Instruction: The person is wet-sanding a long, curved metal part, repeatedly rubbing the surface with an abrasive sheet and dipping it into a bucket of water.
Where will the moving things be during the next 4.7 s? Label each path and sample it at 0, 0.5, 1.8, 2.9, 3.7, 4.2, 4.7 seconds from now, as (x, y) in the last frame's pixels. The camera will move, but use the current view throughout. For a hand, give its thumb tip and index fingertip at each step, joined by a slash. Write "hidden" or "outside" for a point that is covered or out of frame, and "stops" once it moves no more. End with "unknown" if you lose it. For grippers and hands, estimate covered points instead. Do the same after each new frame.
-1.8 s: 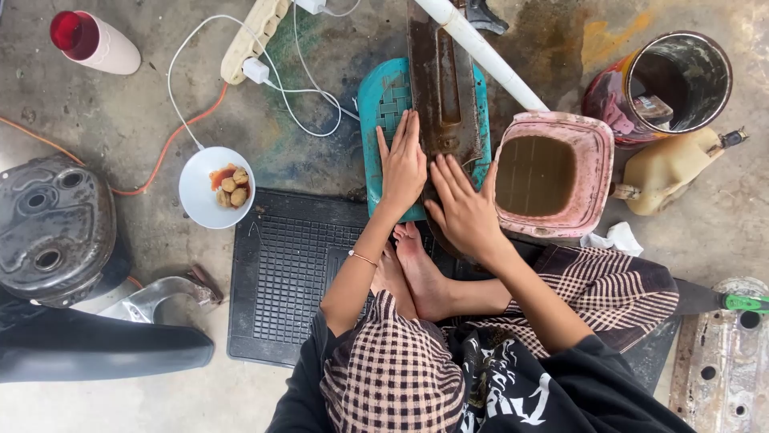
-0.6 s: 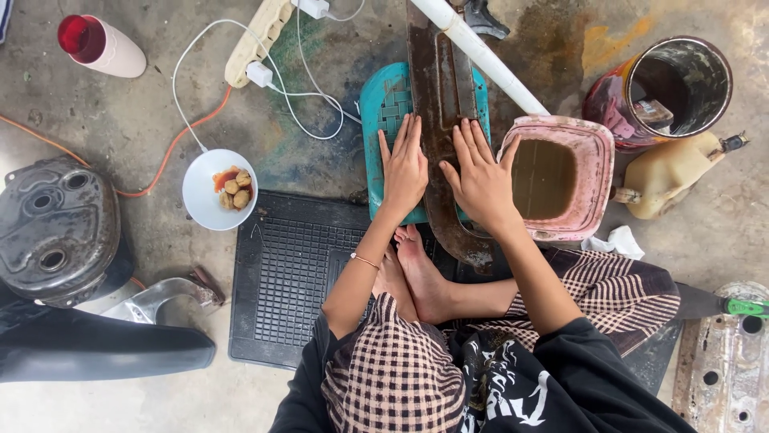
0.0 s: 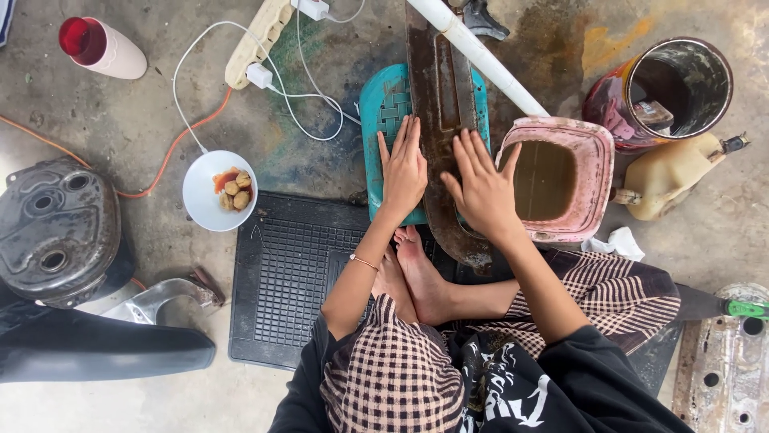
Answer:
small dark abrasive sheet: (467, 143) (449, 174) (461, 153) (460, 162) (449, 175) (453, 105) (453, 149)
right hand: (442, 174)/(455, 138) (429, 205)/(435, 170) (427, 192)/(448, 149) (428, 198)/(445, 157) (424, 209)/(436, 171) (423, 137)/(441, 102) (426, 181)/(440, 147)

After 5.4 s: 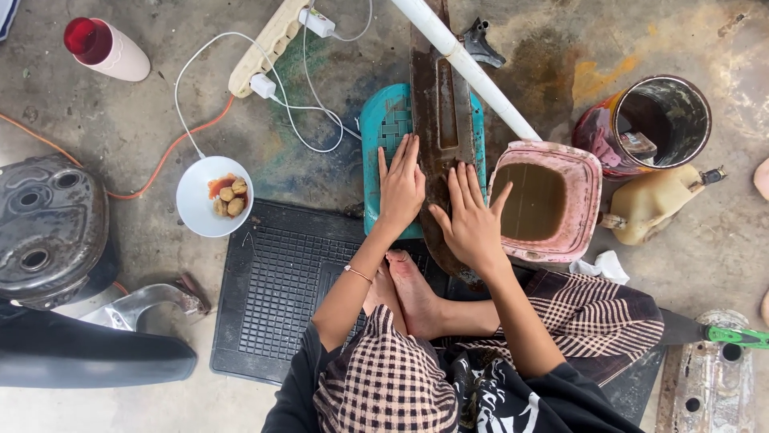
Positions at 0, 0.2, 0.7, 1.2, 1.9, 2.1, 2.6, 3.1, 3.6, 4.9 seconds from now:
small dark abrasive sheet: (460, 176) (459, 163) (448, 154) (450, 125) (465, 147) (469, 115) (470, 182) (455, 126) (452, 173) (462, 134)
right hand: (430, 205)/(450, 169) (427, 192)/(447, 156) (421, 181)/(436, 147) (423, 149)/(439, 117) (434, 177)/(452, 144) (443, 142)/(460, 113) (439, 212)/(460, 175) (423, 152)/(443, 119) (424, 202)/(440, 166) (433, 162)/(451, 130)

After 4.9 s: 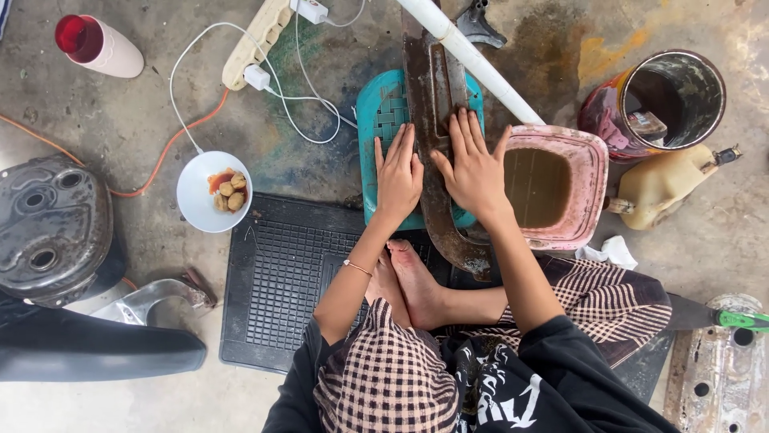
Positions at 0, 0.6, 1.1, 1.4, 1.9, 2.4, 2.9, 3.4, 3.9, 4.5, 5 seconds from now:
small dark abrasive sheet: (461, 120) (452, 120) (450, 169) (452, 129) (445, 164) (465, 94) (466, 171) (447, 120) (450, 166) (444, 149) (442, 143)
right hand: (431, 151)/(450, 116) (421, 150)/(438, 113) (424, 203)/(437, 163) (424, 159)/(440, 122) (419, 195)/(432, 158) (438, 122)/(458, 91) (435, 201)/(454, 165) (417, 147)/(435, 113) (424, 197)/(438, 160) (417, 180)/(431, 143) (415, 175)/(429, 138)

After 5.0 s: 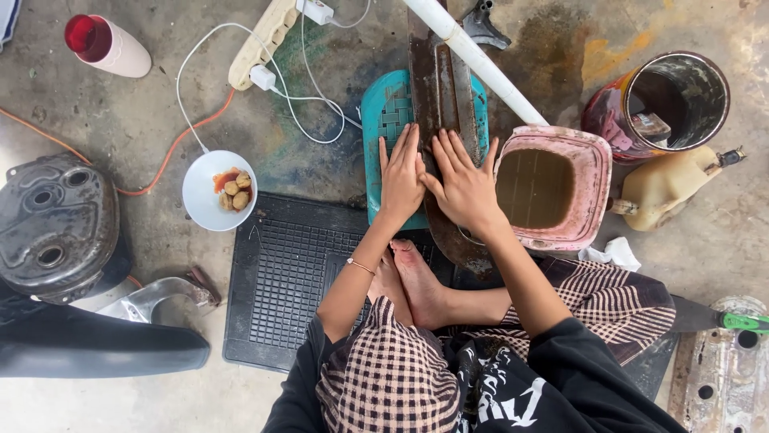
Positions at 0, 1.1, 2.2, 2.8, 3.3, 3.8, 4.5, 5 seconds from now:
small dark abrasive sheet: (446, 143) (455, 115) (456, 153) (467, 105) (466, 171) (447, 124) (445, 142) (447, 165)
right hand: (419, 175)/(433, 138) (425, 145)/(443, 109) (429, 185)/(444, 149) (441, 136)/(458, 103) (436, 203)/(454, 165) (418, 151)/(434, 117) (420, 171)/(433, 136) (420, 197)/(433, 161)

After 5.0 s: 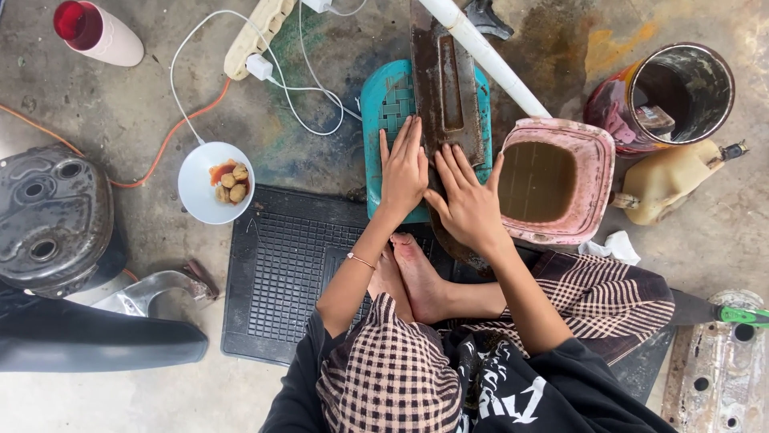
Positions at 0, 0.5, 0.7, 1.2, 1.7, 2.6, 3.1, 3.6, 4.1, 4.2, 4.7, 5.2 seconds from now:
small dark abrasive sheet: (449, 158) (462, 113) (466, 100) (469, 161) (448, 107) (446, 110) (451, 180) (447, 109) (451, 183) (450, 179) (448, 111) (451, 165)
right hand: (422, 191)/(435, 154) (432, 141)/(449, 107) (434, 132)/(454, 98) (438, 192)/(456, 154) (418, 138)/(435, 102) (416, 140)/(433, 104) (422, 219)/(437, 176) (418, 139)/(435, 103) (424, 222)/(436, 180) (423, 217)/(436, 176) (419, 140)/(436, 105) (422, 201)/(438, 160)

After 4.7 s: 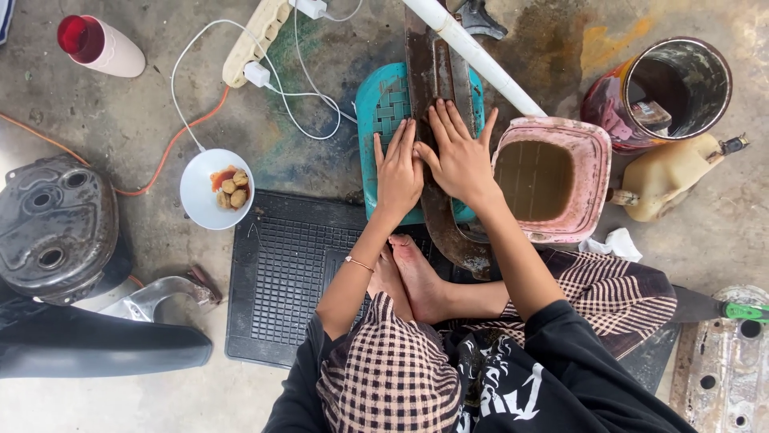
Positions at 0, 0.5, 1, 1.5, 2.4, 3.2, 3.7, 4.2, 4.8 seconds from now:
small dark abrasive sheet: (442, 113) (446, 167) (453, 126) (467, 107) (459, 122) (448, 160) (441, 129) (445, 159) (444, 159)
right hand: (414, 143)/(430, 108) (418, 204)/(433, 163) (424, 155)/(440, 120) (439, 137)/(455, 103) (430, 153)/(445, 117) (422, 195)/(434, 156) (413, 161)/(427, 124) (419, 195)/(432, 156) (421, 196)/(431, 156)

